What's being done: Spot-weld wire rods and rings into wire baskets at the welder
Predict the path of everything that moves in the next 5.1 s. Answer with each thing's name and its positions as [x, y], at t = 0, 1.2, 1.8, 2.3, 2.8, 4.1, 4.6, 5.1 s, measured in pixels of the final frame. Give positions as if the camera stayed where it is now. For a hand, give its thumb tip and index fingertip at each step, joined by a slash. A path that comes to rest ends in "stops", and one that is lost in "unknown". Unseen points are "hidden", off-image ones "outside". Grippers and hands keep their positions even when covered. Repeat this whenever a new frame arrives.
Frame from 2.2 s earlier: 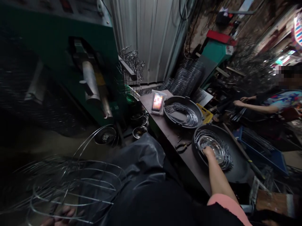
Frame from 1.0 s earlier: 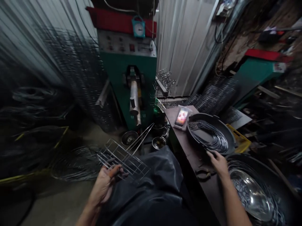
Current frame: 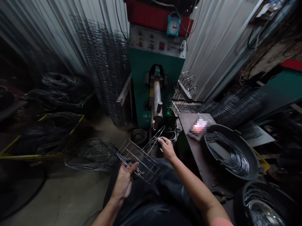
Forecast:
wire basket with long loop handle: [139, 161] [141, 154] [141, 153] [138, 149] [145, 160] [141, 171] [145, 168] [141, 172]
small metal mounting tab: [159, 139] [162, 127] hidden hidden hidden hidden hidden hidden
left hand: [138, 165]/[131, 159] [141, 152]/[135, 150] [141, 152]/[133, 149] [137, 147]/[130, 145] [136, 155]/[134, 153] [140, 180]/[133, 174] [146, 178]/[137, 169] [141, 186]/[132, 175]
right hand: [158, 138]/[158, 143] [162, 129]/[160, 127] [160, 130]/[159, 128] [157, 127]/[156, 125] [167, 176]/[161, 170] [257, 219]/outside outside [175, 152]/[174, 155]

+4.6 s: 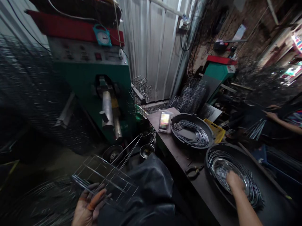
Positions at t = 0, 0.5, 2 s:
wire basket with long loop handle: [106, 181] [102, 188] [99, 176]
small metal mounting tab: hidden [140, 152] [122, 143]
left hand: [106, 190]/[97, 187] [103, 202]/[92, 196] [95, 186]/[91, 182]
right hand: [226, 172]/[224, 174] [138, 151]/[140, 154] [120, 142]/[122, 146]

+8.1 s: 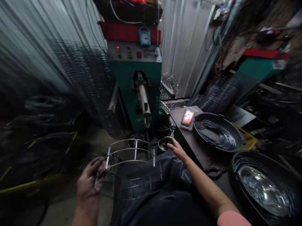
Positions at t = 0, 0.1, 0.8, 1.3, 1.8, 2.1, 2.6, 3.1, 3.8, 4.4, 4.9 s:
curved wire basket frame: [130, 164] [138, 175] [149, 162] [151, 179] [152, 174] [152, 175] [152, 174] [152, 173] stops
left hand: [95, 163]/[98, 161] [109, 161]/[110, 159] [147, 168]/[141, 159] [149, 182]/[145, 178] [151, 177]/[148, 175] [151, 176]/[147, 174] [151, 175]/[148, 174] [150, 174]/[147, 173] [151, 173]/[148, 172] stops
right hand: [167, 145]/[165, 140] [171, 150]/[162, 148] [157, 159]/[156, 162] [162, 176]/[158, 178] [161, 170]/[158, 172] [160, 168]/[157, 170] stops

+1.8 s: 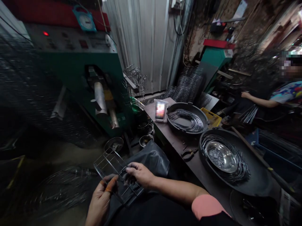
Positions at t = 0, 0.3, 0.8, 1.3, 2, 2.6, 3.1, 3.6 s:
left hand: [116, 180]/[115, 177] [116, 177]/[116, 176] [116, 177]/[116, 176] [116, 176]/[116, 175] [117, 175]/[117, 174] [116, 176]/[117, 173] [117, 175]/[116, 173] [118, 173]/[118, 172]

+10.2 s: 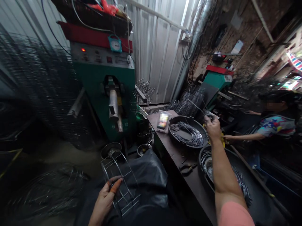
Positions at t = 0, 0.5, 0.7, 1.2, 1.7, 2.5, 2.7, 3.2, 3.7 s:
curved wire basket frame: [121, 183] [119, 184] [114, 178] [109, 153] [110, 147] [111, 144] stops
U-shaped wire rod: [198, 113] [161, 136] [153, 135] [136, 134] [133, 134] [133, 132] [132, 132] [135, 130] [137, 133]
left hand: [121, 181]/[121, 178] [117, 179]/[118, 176] [112, 168]/[112, 168] [108, 143]/[107, 145] [110, 138]/[109, 140] [111, 134]/[109, 137] stops
right hand: [205, 117]/[205, 116] [175, 129]/[173, 130] [165, 128]/[163, 127] [145, 129]/[144, 129] [140, 129]/[139, 129] [139, 127]/[139, 127] [141, 127]/[140, 127] [143, 131]/[141, 131] [149, 136]/[146, 136]

